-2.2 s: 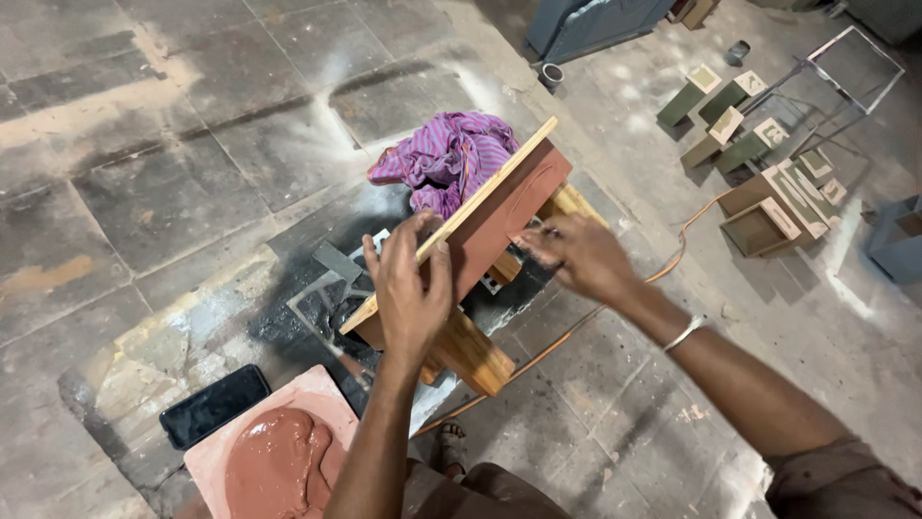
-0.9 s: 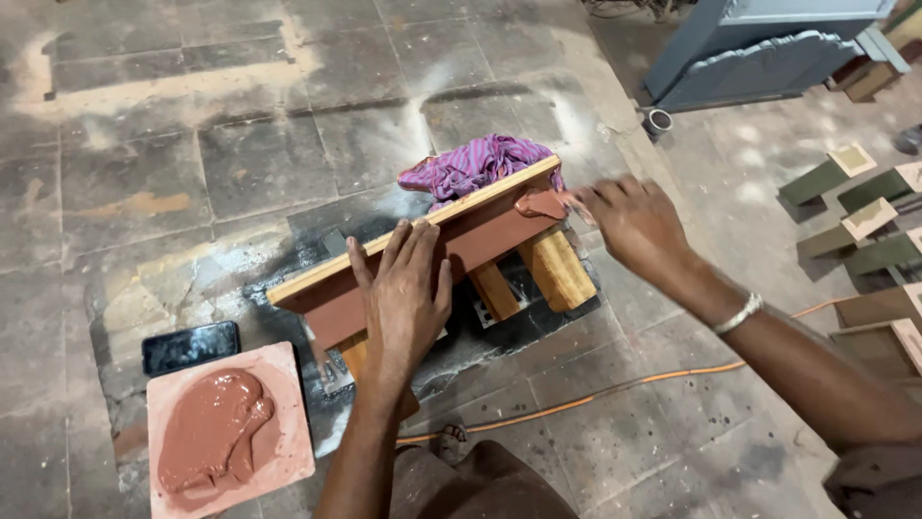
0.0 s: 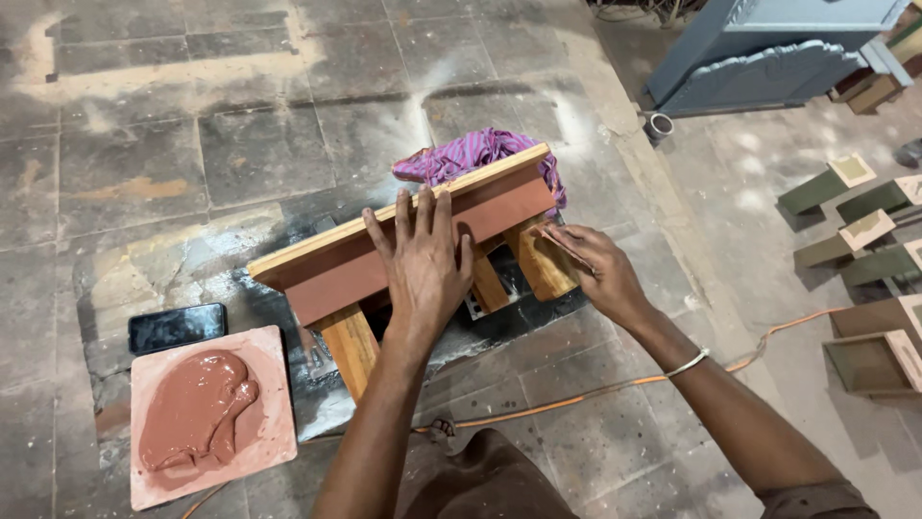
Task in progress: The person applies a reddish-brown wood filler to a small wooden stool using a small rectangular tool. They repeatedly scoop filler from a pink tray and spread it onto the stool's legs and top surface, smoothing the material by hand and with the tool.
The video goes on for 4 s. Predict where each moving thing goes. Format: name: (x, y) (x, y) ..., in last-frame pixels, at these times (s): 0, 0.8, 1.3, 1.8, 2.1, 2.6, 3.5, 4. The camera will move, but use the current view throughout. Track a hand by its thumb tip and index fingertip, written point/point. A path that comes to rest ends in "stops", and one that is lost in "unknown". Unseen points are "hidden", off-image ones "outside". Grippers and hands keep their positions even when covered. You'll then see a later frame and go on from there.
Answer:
small rectangular putty scraper: (565, 248) (574, 290) (537, 257) (588, 300) (561, 264) (550, 266) (555, 258) (563, 261)
left hand: (462, 235)/(438, 192) (466, 245)/(448, 202) (468, 253)/(446, 209) (468, 256)/(448, 207) (467, 250)/(446, 206) (470, 244)/(444, 196) (467, 250)/(442, 201) (468, 252)/(441, 202)
right hand: (573, 263)/(553, 230) (591, 305)/(568, 283) (550, 269)/(529, 236) (590, 311)/(567, 296) (575, 288)/(553, 252) (556, 273)/(543, 260) (599, 272)/(578, 253) (576, 274)/(557, 254)

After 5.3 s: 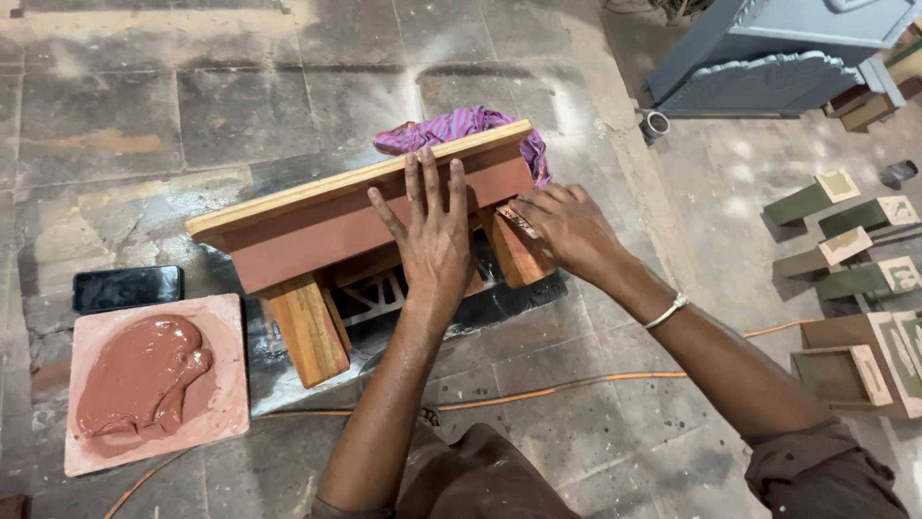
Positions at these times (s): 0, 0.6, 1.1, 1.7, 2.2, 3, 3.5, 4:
small rectangular putty scraper: (519, 221) (554, 228) (538, 222) (573, 268) (344, 300) (336, 372) (282, 304) (331, 351)
left hand: (450, 220)/(450, 160) (459, 221)/(449, 159) (464, 219)/(450, 160) (450, 232)/(439, 160) (250, 334)/(267, 314) (268, 334)/(309, 315) (268, 337)/(306, 319) (266, 344)/(308, 322)
right hand: (528, 231)/(512, 204) (571, 246)/(544, 219) (574, 238)/(548, 204) (581, 274)/(562, 258) (377, 318)/(339, 284) (343, 371)/(326, 352) (312, 309)/(278, 283) (351, 353)/(304, 334)

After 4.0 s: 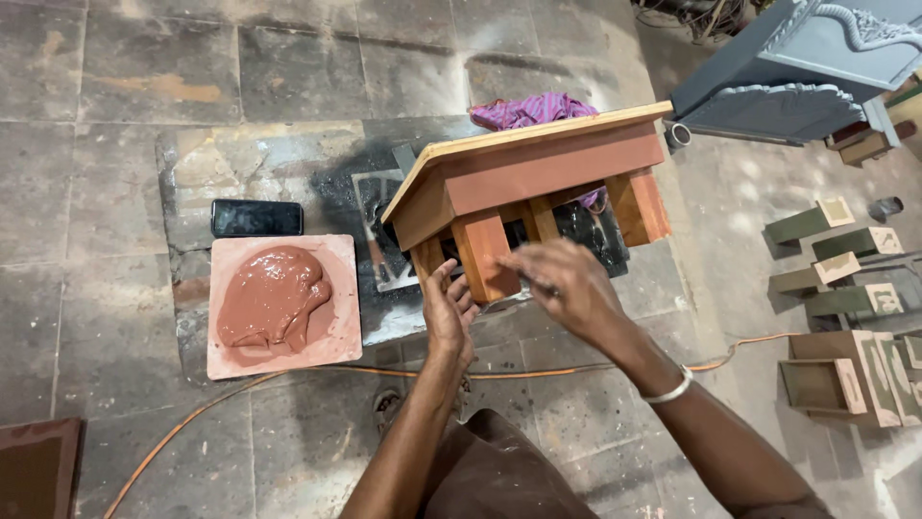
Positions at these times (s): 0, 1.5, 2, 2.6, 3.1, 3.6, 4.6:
small rectangular putty scraper: (521, 274) (519, 242) (497, 264) (487, 264) (483, 235) (511, 272) (503, 300)
left hand: (435, 272)/(454, 261) (474, 290)/(456, 265) (480, 303)/(458, 277) (476, 302)/(452, 278) (464, 308)/(439, 282) (468, 309)/(450, 280) (448, 308)/(442, 271)
right hand: (535, 279)/(502, 257) (530, 255)/(537, 261) (507, 282)/(495, 261) (506, 275)/(485, 255) (496, 244)/(479, 227) (531, 285)/(512, 263) (506, 291)/(489, 280)

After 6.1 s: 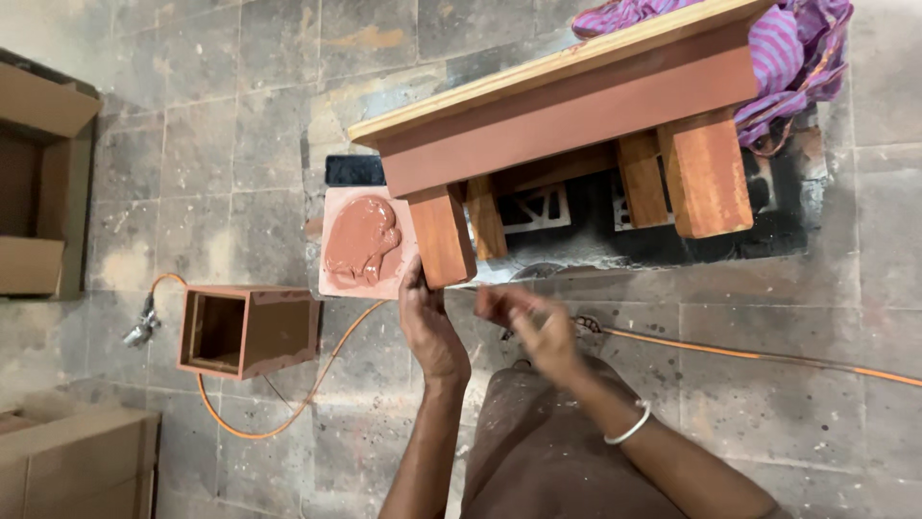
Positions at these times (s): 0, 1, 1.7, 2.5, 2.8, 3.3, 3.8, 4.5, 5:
small rectangular putty scraper: (497, 306) (500, 241) (477, 222) (467, 230) (468, 237) (469, 249) (484, 242) (478, 255) (510, 239)
left hand: (410, 290)/(416, 256) (411, 306)/(423, 281) (436, 278)/(456, 262) (440, 274)/(463, 259) (442, 274)/(464, 259) (441, 277)/(463, 264) (438, 282)/(459, 267) (440, 290)/(460, 276) (446, 286)/(447, 276)
right hand: (510, 315)/(490, 301) (509, 248)/(499, 235) (488, 235)/(475, 219) (480, 228)/(465, 222) (486, 215)/(475, 201) (487, 257)/(471, 241) (507, 252)/(482, 245) (492, 264)/(476, 248) (506, 241)/(508, 240)

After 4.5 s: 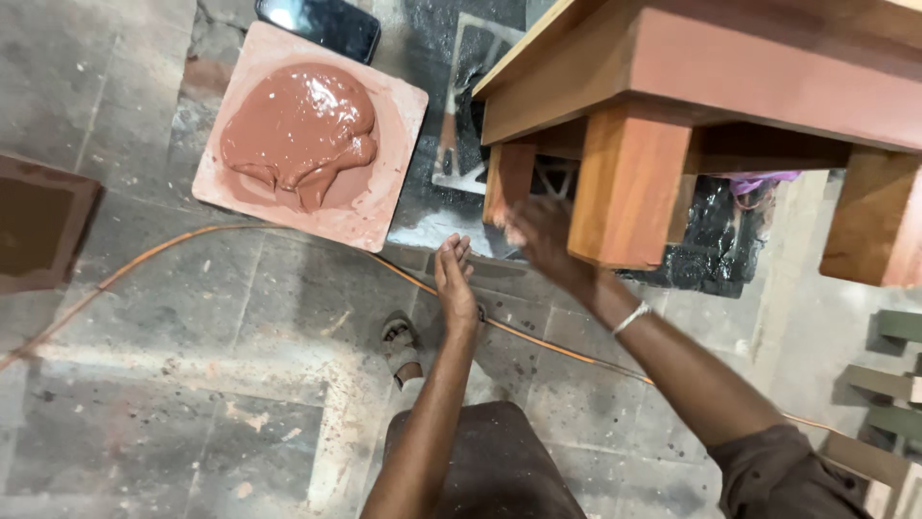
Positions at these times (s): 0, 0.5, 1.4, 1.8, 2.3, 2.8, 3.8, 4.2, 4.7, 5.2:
small rectangular putty scraper: (510, 225) (535, 215) (531, 253) (529, 270) (669, 269) (670, 232) (673, 199) (661, 245) (697, 212) (667, 269)
left hand: (444, 251)/(456, 237) (458, 249)/(444, 233) (464, 232)/(447, 220) (475, 232)/(458, 223) (791, 305)/(852, 263) (766, 186)/(859, 130) (734, 115)/(848, 12) (737, 123)/(857, 16) (738, 120)/(843, 24) (723, 117)/(822, 30)
right hand: (524, 240)/(512, 216) (536, 217)/(528, 214) (490, 192)/(498, 175) (533, 281)/(526, 258) (671, 286)/(672, 265) (665, 265)/(672, 230) (681, 212)/(670, 193) (672, 252)/(656, 231) (695, 245)/(687, 221) (668, 283)/(664, 266)

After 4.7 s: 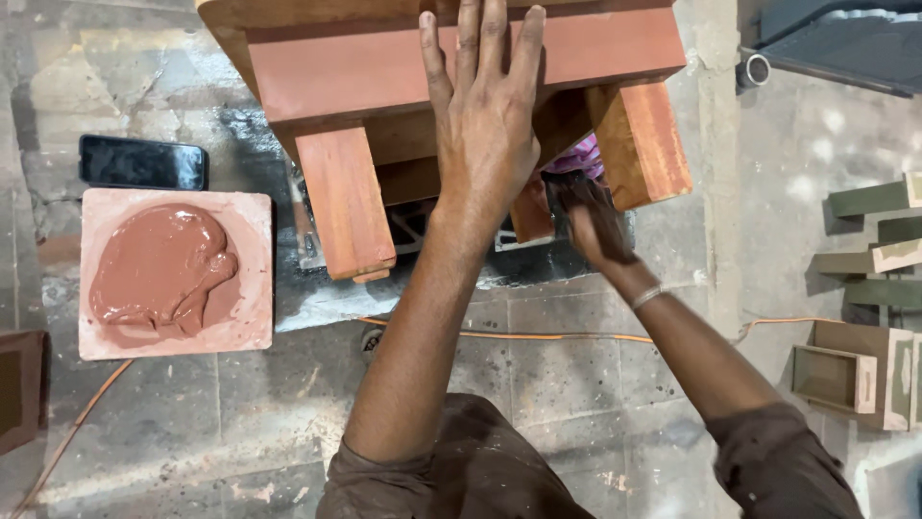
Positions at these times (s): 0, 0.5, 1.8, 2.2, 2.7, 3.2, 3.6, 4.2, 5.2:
small rectangular putty scraper: (559, 180) (554, 238) hidden hidden (541, 172) (542, 170) (551, 224) (547, 173) hidden
left hand: (495, 102)/(526, 2) (486, 102)/(518, 11) (500, 88)/outside (510, 70)/outside (509, 82)/outside (484, 81)/outside (483, 89)/outside (492, 95)/outside (482, 74)/outside
right hand: (566, 211)/(554, 190) (558, 251)/(550, 237) (513, 187)/(517, 172) (513, 138)/(516, 122) (545, 195)/(538, 164) (542, 185)/(537, 168) (555, 235)/(554, 220) (573, 197)/(561, 176) (515, 213)/(516, 200)

